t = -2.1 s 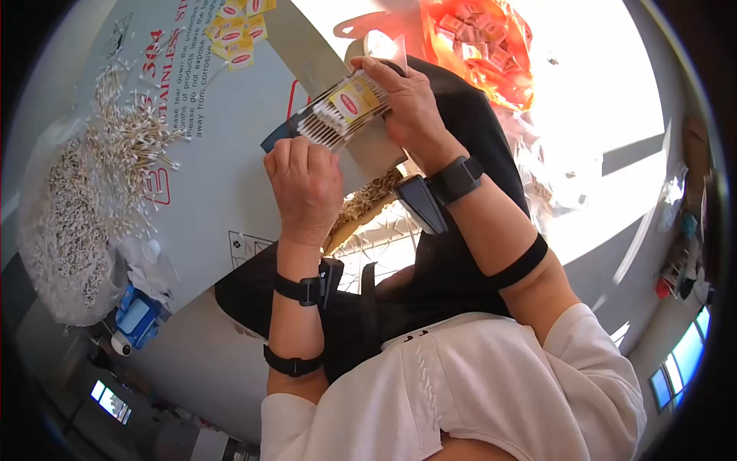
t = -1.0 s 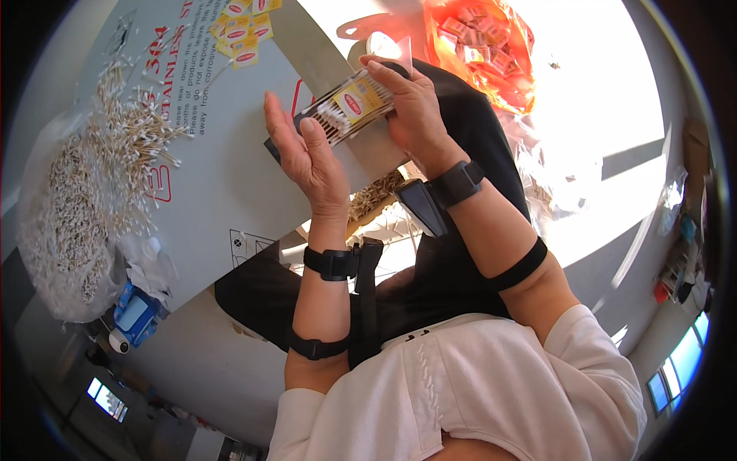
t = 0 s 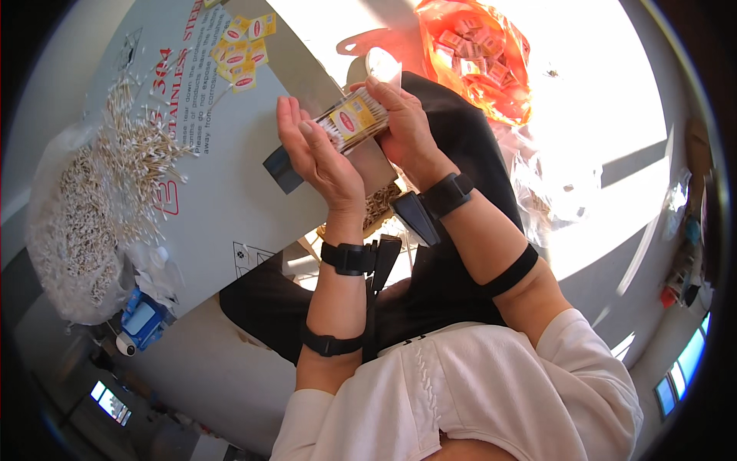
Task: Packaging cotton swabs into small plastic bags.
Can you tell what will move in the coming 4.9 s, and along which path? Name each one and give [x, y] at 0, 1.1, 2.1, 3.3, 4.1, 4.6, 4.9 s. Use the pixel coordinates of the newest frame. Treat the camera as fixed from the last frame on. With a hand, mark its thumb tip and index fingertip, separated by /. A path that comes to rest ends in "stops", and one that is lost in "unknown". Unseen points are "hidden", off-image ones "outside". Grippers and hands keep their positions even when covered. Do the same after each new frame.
left hand: [301, 123]/[285, 99] [387, 128]/[328, 92] [226, 193]/[223, 195] [221, 167]/[212, 159] [210, 177]/[203, 176] [193, 182]/[186, 178] [232, 157]/[223, 151]
right hand: [369, 79]/[356, 88] [359, 92]/[357, 95] [274, 177]/[264, 167] [279, 187]/[263, 174] [281, 157]/[271, 149] [278, 166]/[268, 156] [279, 169]/[270, 160]

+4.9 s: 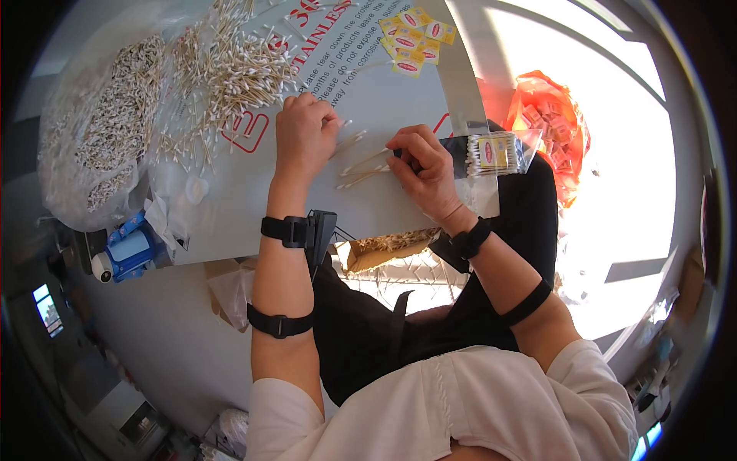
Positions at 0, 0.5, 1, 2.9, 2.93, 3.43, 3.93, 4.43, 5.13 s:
row of wooden cotton swabs: [365, 173] [365, 173] [355, 160] [387, 174] stops
small bunch of wooden cotton swabs: hidden hidden hidden hidden hidden hidden hidden [344, 121] [368, 134]
left hand: [335, 126]/[332, 116] [323, 128]/[322, 123] [332, 174]/[334, 157] [376, 178]/[354, 143] [375, 180]/[357, 145] [314, 154]/[294, 136] [255, 83]/[248, 91] [338, 137]/[329, 140] [358, 131]/[354, 129]
right hand: [394, 161]/[394, 149] [402, 152]/[400, 141] [386, 165]/[386, 156] [430, 139]/[417, 116] [430, 139]/[417, 116] [430, 140]/[419, 123] [414, 150]/[410, 137] stops

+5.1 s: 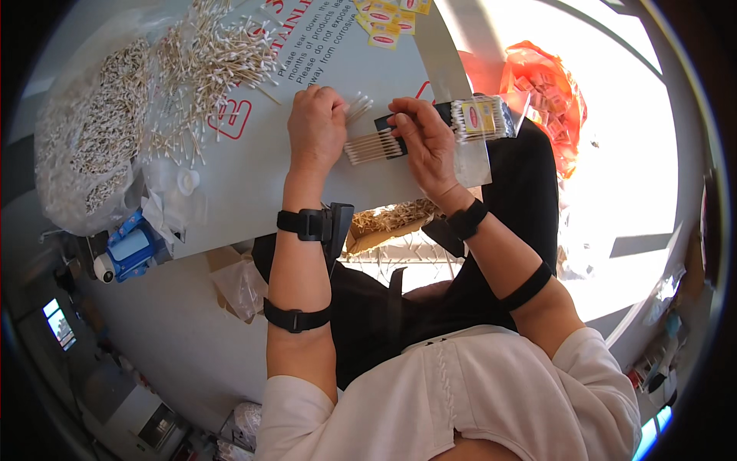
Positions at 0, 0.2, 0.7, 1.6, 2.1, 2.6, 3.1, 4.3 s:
left hand: [343, 109]/[339, 107] [333, 102]/[330, 101] [335, 124]/[335, 118] [334, 119]/[340, 114] [338, 128]/[332, 110] [345, 140]/[322, 110] [407, 170]/[370, 119] [341, 126]/[331, 102]
right hand: [397, 117]/[396, 105] [398, 117]/[396, 106] [402, 113]/[401, 99] [378, 159]/[377, 128] [380, 145]/[380, 114] [411, 101]/[399, 79] [413, 110]/[397, 93] [401, 109]/[391, 88]

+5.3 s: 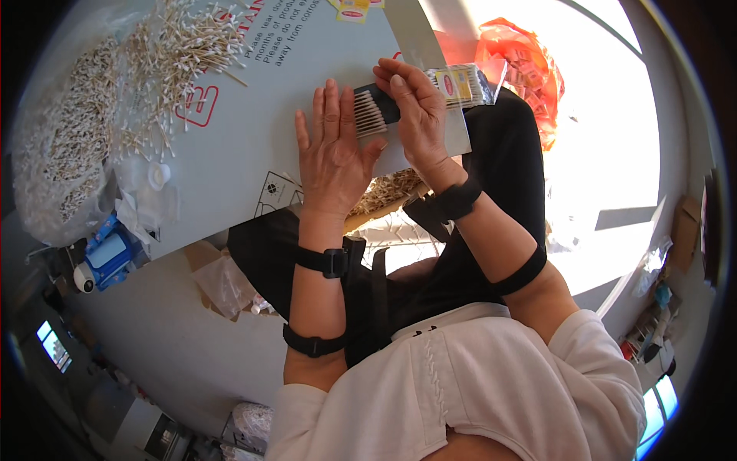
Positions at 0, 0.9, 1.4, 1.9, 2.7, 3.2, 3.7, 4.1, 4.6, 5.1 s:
row of wooden cotton swabs: [360, 114] [362, 111] [362, 112] [363, 114] [364, 115] [368, 121] [375, 125] [381, 128] [369, 120] [350, 117]
right hand: [397, 75]/[383, 61] [389, 124]/[384, 118] [387, 121]/[381, 112] [382, 119]/[378, 107] [380, 112]/[376, 103] [300, 72]/[311, 67] [249, 72]/[252, 69] [285, 53]/[287, 50] [359, 81]/[362, 79] [382, 89]/[375, 63]

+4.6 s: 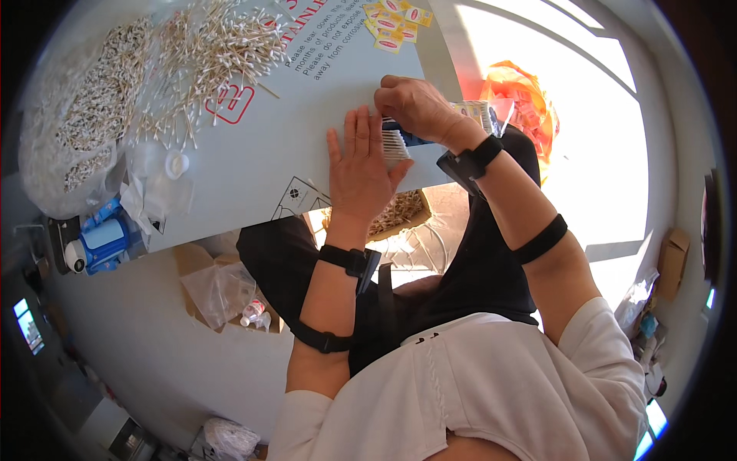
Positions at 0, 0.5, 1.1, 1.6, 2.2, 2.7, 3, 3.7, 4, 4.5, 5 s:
row of wooden cotton swabs: [389, 143] [376, 137] [386, 139] [385, 134] [387, 132] [386, 133] [387, 133] [386, 135] [386, 134] [386, 133] [411, 125]
left hand: [407, 160]/[374, 114] [349, 121]/[326, 95] [396, 164]/[373, 114] [396, 163]/[374, 117] unknown
right hand: [384, 107]/[388, 106] [406, 116]/[403, 92] [403, 151]/[390, 110] [401, 154]/[388, 126] [411, 162]/[399, 143] [404, 147]/[408, 144] [405, 149]/[408, 145] [405, 145]/[411, 142] [406, 151]/[402, 120] [428, 139]/[426, 108] [445, 147]/[461, 99]

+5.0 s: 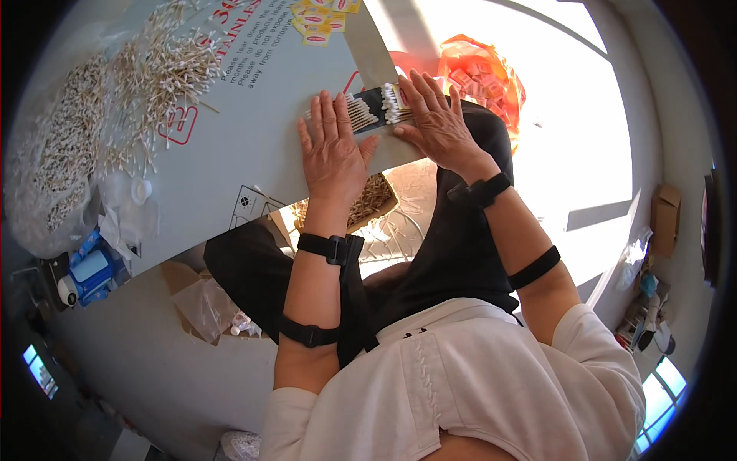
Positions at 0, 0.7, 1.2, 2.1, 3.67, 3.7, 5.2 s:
clear bag of cotton swabs with yellow label: [415, 101] [412, 101] [403, 102] [403, 101] [433, 89] stops
row of wooden cotton swabs: [352, 114] [370, 108] [369, 107] [371, 119] hidden hidden hidden
left hand: [373, 134]/[336, 94] [403, 128]/[373, 87] [351, 89]/[333, 67] [368, 90]/[372, 86] [386, 95]/[359, 73] [385, 93]/[362, 71] [355, 90]/[352, 87]
right hand: [392, 130]/[402, 79] [396, 126]/[402, 81] [428, 75]/[416, 68] [417, 77]/[405, 71] [409, 90]/[407, 78] [408, 90]/[406, 78] [417, 80]/[411, 75]

